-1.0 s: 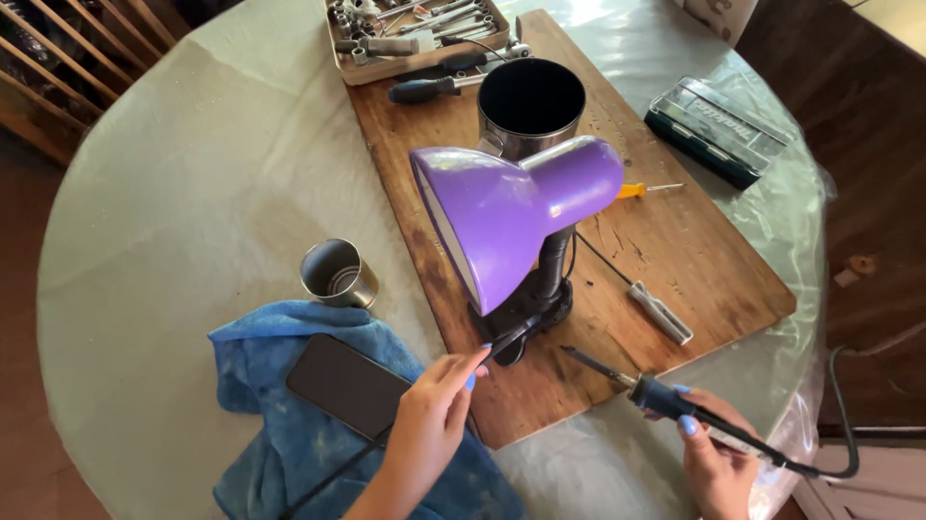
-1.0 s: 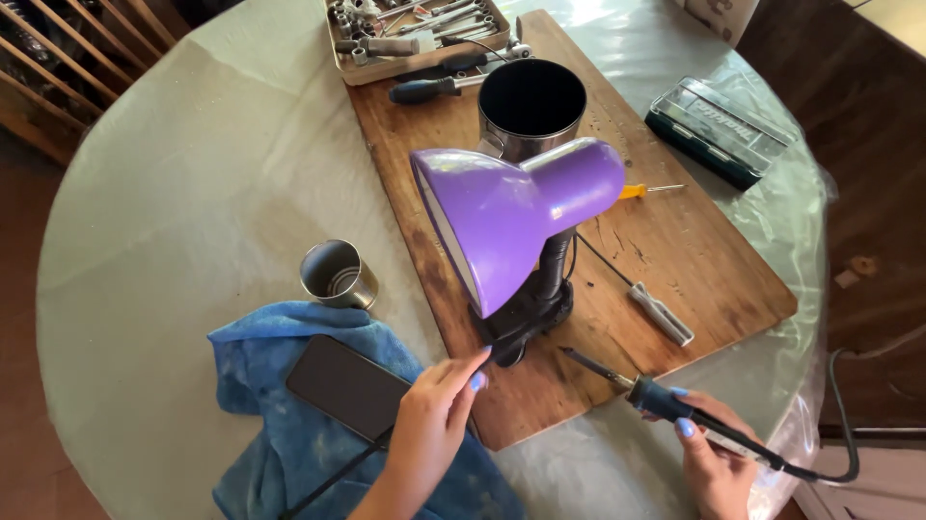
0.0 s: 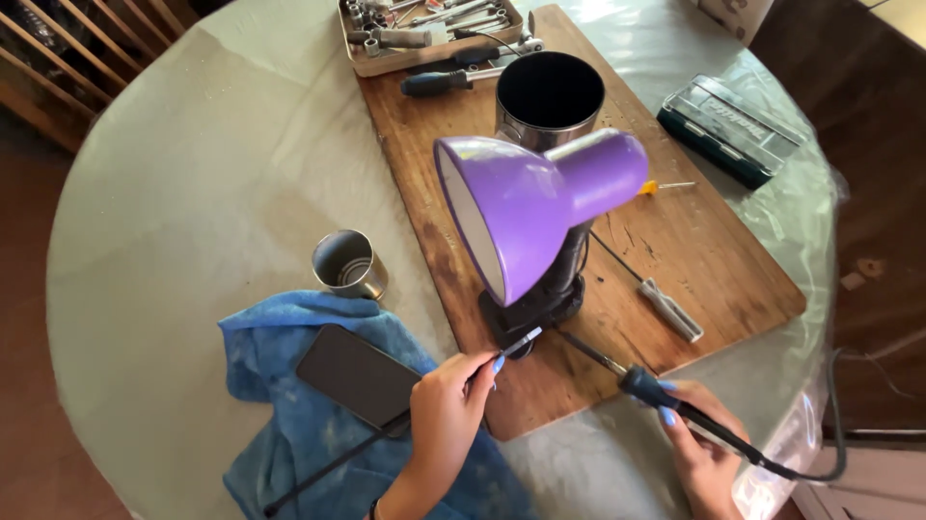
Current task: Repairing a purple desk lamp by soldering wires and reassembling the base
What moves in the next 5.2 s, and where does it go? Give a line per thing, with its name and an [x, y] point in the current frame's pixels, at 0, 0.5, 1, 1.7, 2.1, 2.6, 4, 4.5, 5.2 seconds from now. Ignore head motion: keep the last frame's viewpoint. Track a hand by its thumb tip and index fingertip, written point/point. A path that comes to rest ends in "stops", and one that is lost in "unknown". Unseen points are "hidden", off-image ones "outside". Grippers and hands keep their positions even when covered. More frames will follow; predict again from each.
soldering iron with blue handle: [655, 394] [641, 395] [633, 397] [632, 397] [631, 396] [630, 395] [731, 353] [664, 385] [643, 388]
right hand: [666, 408]/[663, 393] [641, 411]/[647, 395] [635, 418]/[637, 399] [634, 418]/[637, 398] [633, 418]/[635, 398] [632, 418]/[635, 398] [770, 357]/[737, 380] [685, 395]/[678, 380] [653, 402]/[656, 382]

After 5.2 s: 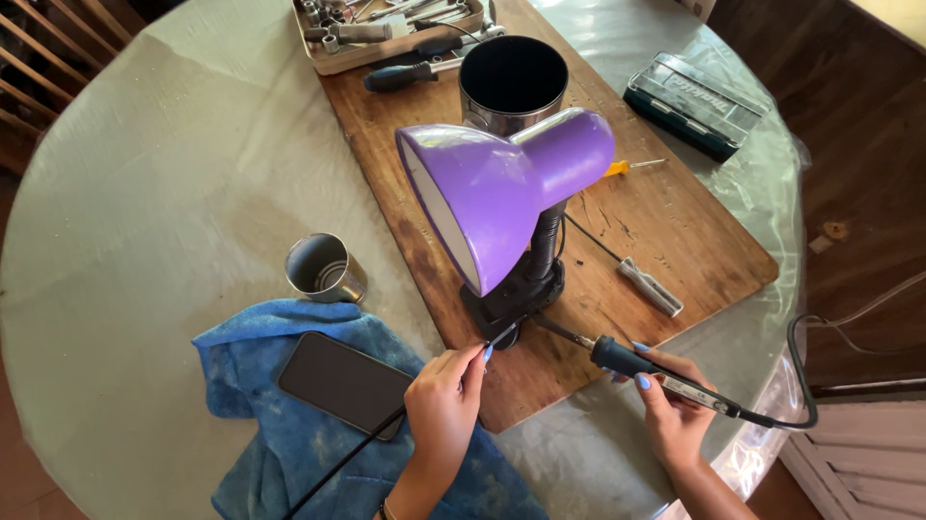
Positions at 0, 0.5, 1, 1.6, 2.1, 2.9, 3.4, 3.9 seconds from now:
soldering iron with blue handle: [629, 363] [625, 363] [622, 365] [630, 364] [742, 286] [649, 206] [645, 204] [656, 196]
long black cable tie: [399, 413] [400, 414] [400, 414] [400, 413] [451, 397] [518, 376] [532, 363] [558, 322]
left hand: [483, 354]/[484, 346] [483, 354]/[484, 348] [483, 354]/[484, 346] [484, 355]/[485, 347] [514, 388]/[513, 377] [504, 375]/[513, 370] [511, 365]/[525, 359] [529, 344]/[547, 321]
right hand: [640, 376]/[642, 355] [633, 375]/[636, 355] [631, 375]/[635, 358] [653, 375]/[652, 358] [774, 286]/[753, 303] [685, 192]/[659, 213] [680, 189]/[657, 205] [710, 188]/[662, 218]

